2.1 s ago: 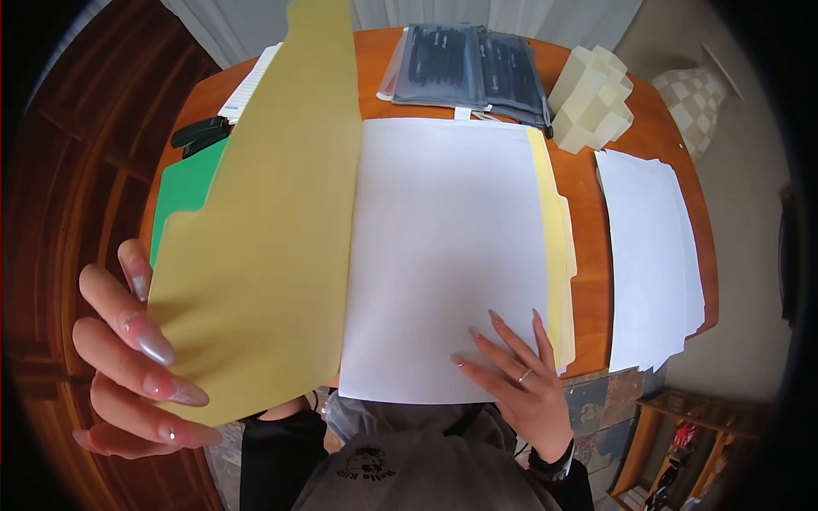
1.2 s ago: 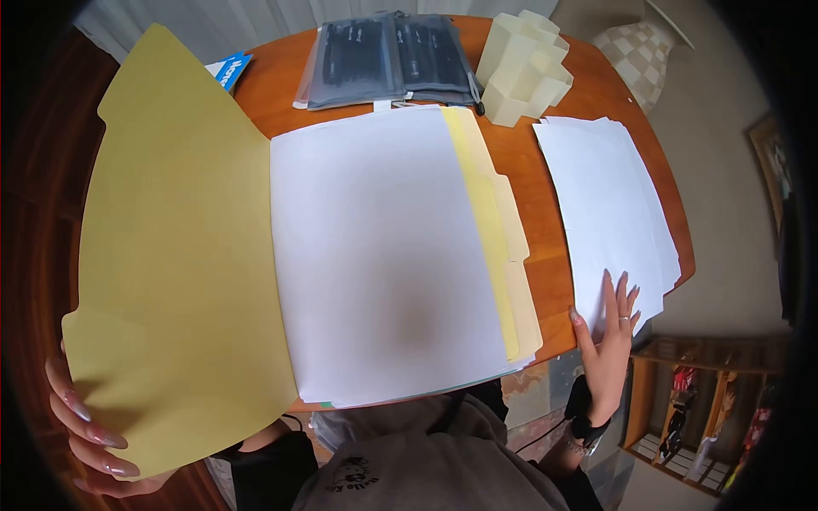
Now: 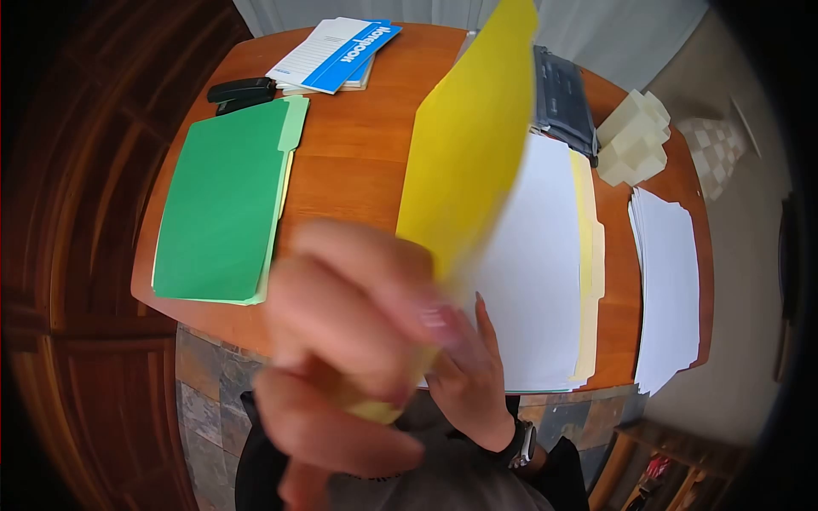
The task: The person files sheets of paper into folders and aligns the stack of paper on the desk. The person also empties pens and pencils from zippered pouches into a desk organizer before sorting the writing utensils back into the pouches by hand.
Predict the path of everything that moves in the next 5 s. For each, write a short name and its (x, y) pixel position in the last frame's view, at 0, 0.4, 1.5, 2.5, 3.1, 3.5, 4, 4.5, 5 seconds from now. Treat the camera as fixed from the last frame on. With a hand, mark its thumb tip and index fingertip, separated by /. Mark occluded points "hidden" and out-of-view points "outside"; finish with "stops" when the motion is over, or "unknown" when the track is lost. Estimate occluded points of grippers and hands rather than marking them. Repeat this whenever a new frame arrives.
yellow file folder: (463, 204) (547, 372) stops
green file folder: (224, 202) (224, 202) (203, 212) (477, 242) (515, 243) (521, 253) (522, 253) (522, 245) (562, 236)
left hand: outside/(383, 475) (424, 303)/(419, 224) (252, 302)/(206, 250) (475, 378)/(504, 318) (447, 327)/(459, 258) (445, 312)/(448, 243) (447, 310)/(452, 247) (433, 293)/(421, 223) (424, 280)/(415, 217)
right hand: (437, 350)/(422, 320) (611, 349)/(611, 327) (673, 364)/(687, 343) (585, 314)/(597, 282) (602, 311)/(607, 285) (601, 332)/(607, 306) (618, 320)/(616, 296) (618, 328)/(615, 303) (694, 341)/(678, 266)

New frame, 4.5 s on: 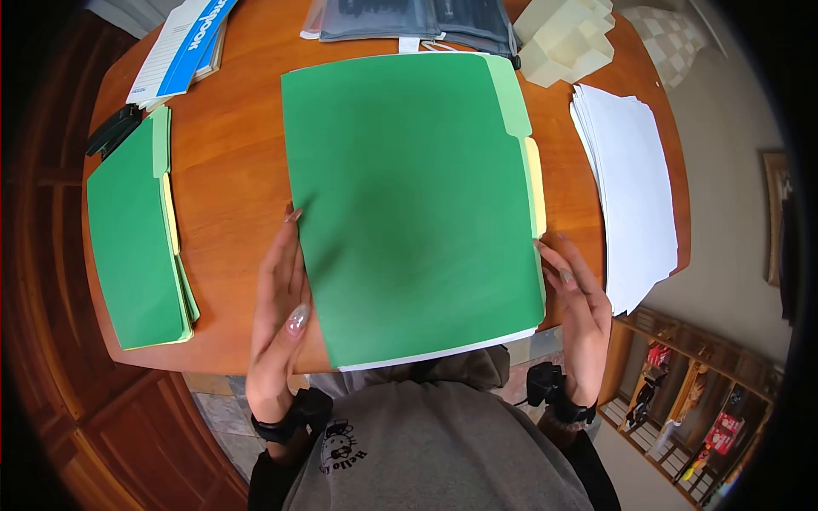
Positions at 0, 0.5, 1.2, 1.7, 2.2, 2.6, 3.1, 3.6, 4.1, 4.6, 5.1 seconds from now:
green file folder: (415, 207) (449, 210) (299, 227) (294, 225) (296, 225) (307, 223) hidden hidden hidden hidden hidden
white paper sheet: (629, 192) (629, 192) (629, 192) (615, 188) (604, 198) (588, 208) (605, 201) (424, 195) (411, 198) (418, 201) (418, 201)
white paper sheet: hidden hidden hidden hidden hidden hidden hidden (629, 190) (629, 190) (622, 199) (610, 206)
left hand: (305, 314)/(288, 219) (278, 318)/(278, 215) (170, 39)/(207, 23) (242, 394)/(250, 329) (226, 374)/(232, 322) (227, 386)/(234, 343) unknown
right hand: (569, 274)/(564, 237) (655, 357)/(642, 216) (605, 249)/(640, 215) (593, 279)/(624, 244) (534, 291)/(534, 242) (558, 345)/(589, 259) (619, 314)/(618, 291) (411, 335)/(371, 309) (409, 379)/(385, 325) (598, 291)/(616, 256) (579, 305)/(583, 285)

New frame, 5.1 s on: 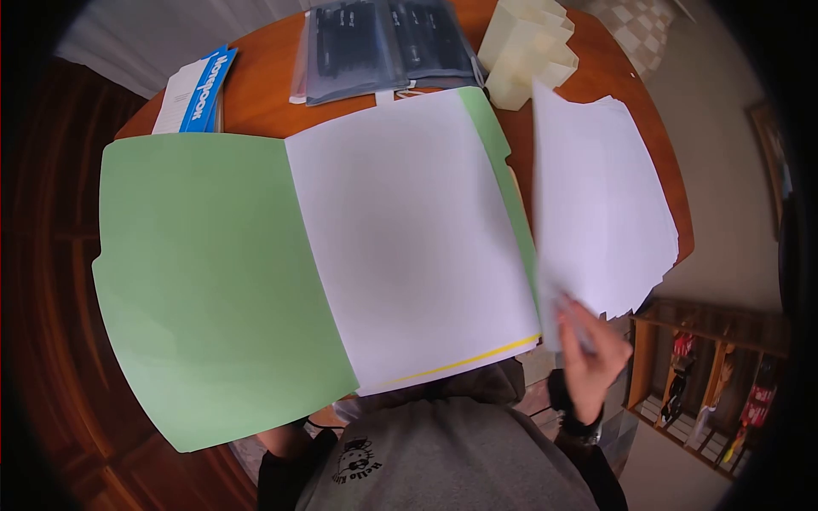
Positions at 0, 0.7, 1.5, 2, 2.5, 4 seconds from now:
white paper sheet: (582, 217) (418, 238) (413, 239) (413, 239) (413, 239) hidden
white paper sheet: hidden (607, 200) (607, 200) (617, 199) (481, 236) (416, 236)
right hand: (564, 314)/(564, 295) (402, 341)/(390, 294) (513, 303)/(544, 231) (608, 309)/(610, 272) (438, 348)/(412, 328) (619, 300)/(621, 270)

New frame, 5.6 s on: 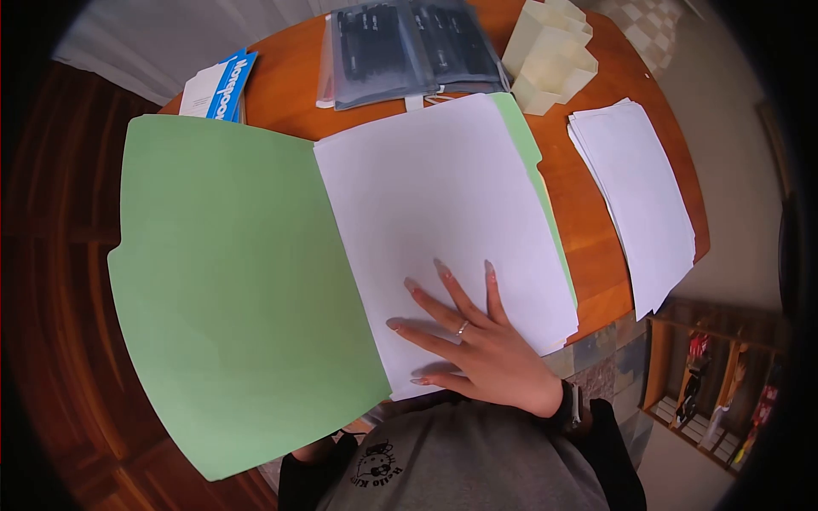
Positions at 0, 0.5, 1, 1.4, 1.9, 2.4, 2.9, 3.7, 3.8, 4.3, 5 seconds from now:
green file folder: hidden hidden (440, 239) (462, 241) (421, 252) (364, 150) stops
green file folder: hidden hidden (185, 297) (185, 297) (185, 297) (180, 300) (204, 296) (475, 250) (470, 241) (454, 248) (440, 252)
white paper sheet: (445, 243) (446, 243) (530, 208) hidden hidden hidden hidden hidden hidden hidden hidden
right hand: (423, 384)/(401, 328) (410, 377)/(393, 318) (525, 285)/(509, 244) (606, 254)/(589, 227) (561, 270)/(562, 229) (601, 259)/(596, 230) (603, 280)/(599, 252) (567, 284)/(562, 250) (567, 282)/(565, 246) (574, 286)/(582, 253) (564, 281)/(560, 243)

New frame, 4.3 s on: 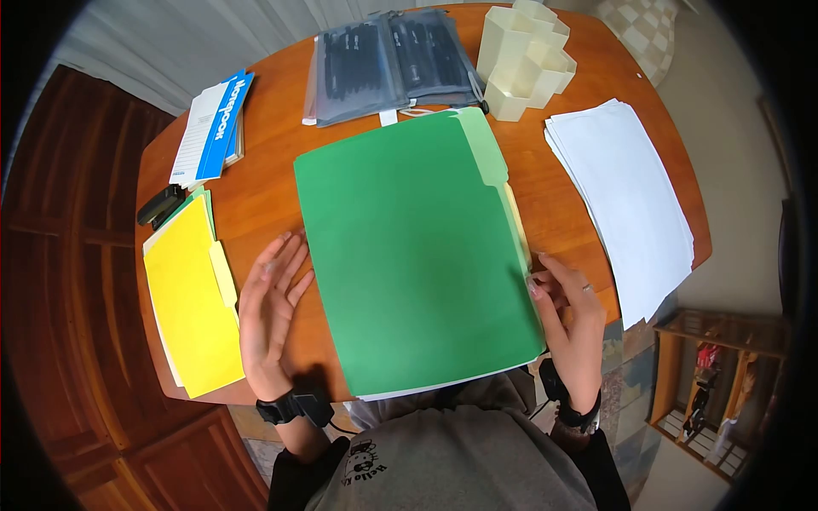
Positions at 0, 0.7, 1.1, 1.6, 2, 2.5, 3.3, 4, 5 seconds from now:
green file folder: (419, 253) (402, 257) (400, 258) (399, 274) (312, 286) (319, 284) (328, 284) (336, 283) (316, 286)
white paper sheet: (624, 204) (624, 204) (624, 204) (624, 204) (624, 204) (624, 204) (621, 204) (436, 249) (423, 252)
white paper sheet: hidden hidden hidden hidden hidden hidden hidden (592, 213) (626, 199)
left hand: (267, 266)/(287, 235) (255, 285)/(282, 242) (257, 289)/(283, 244) (258, 291)/(281, 246) (257, 293)/(277, 254) (367, 254)/(393, 225) (416, 267)/(433, 243) (351, 289)/(364, 266) (434, 292)/(445, 274)
right hand: (536, 291)/(545, 256) (522, 285)/(524, 247) (520, 286)/(533, 242) (581, 293)/(543, 244) (326, 405)/(299, 345) (384, 388)/(357, 341) (618, 299)/(620, 265) (370, 371)/(355, 343) (586, 280)/(627, 240)

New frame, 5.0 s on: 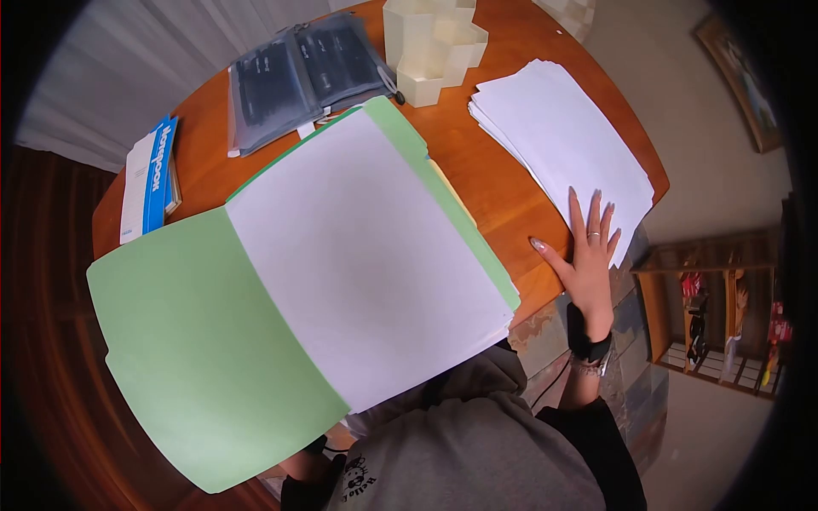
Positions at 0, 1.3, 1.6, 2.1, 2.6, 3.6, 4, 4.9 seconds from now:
green file folder: (275, 313) (275, 314) (272, 313) (263, 320) (265, 319) (282, 313) (291, 302) (312, 298)
white paper sheet: (565, 153) (349, 258) (353, 256) (353, 256) (353, 256) (353, 256) hidden hidden
white paper sheet: hidden (538, 176) (538, 176) (557, 164) (544, 170) (387, 248) (295, 280) (312, 275)
left hand: (388, 292)/(395, 272) (319, 360)/(321, 342) (332, 355)/(333, 337) (359, 355)/(358, 338) (342, 370)/(340, 354) (308, 406)/(304, 393) (293, 422)/(287, 410) (287, 438)/(282, 429)
right hand: (540, 243)/(574, 193) (357, 390)/(316, 368) (406, 365)/(376, 329) (540, 238)/(554, 201) (539, 270)/(543, 212) (402, 352)/(359, 336) (341, 405)/(300, 389) (323, 378)/(296, 340)

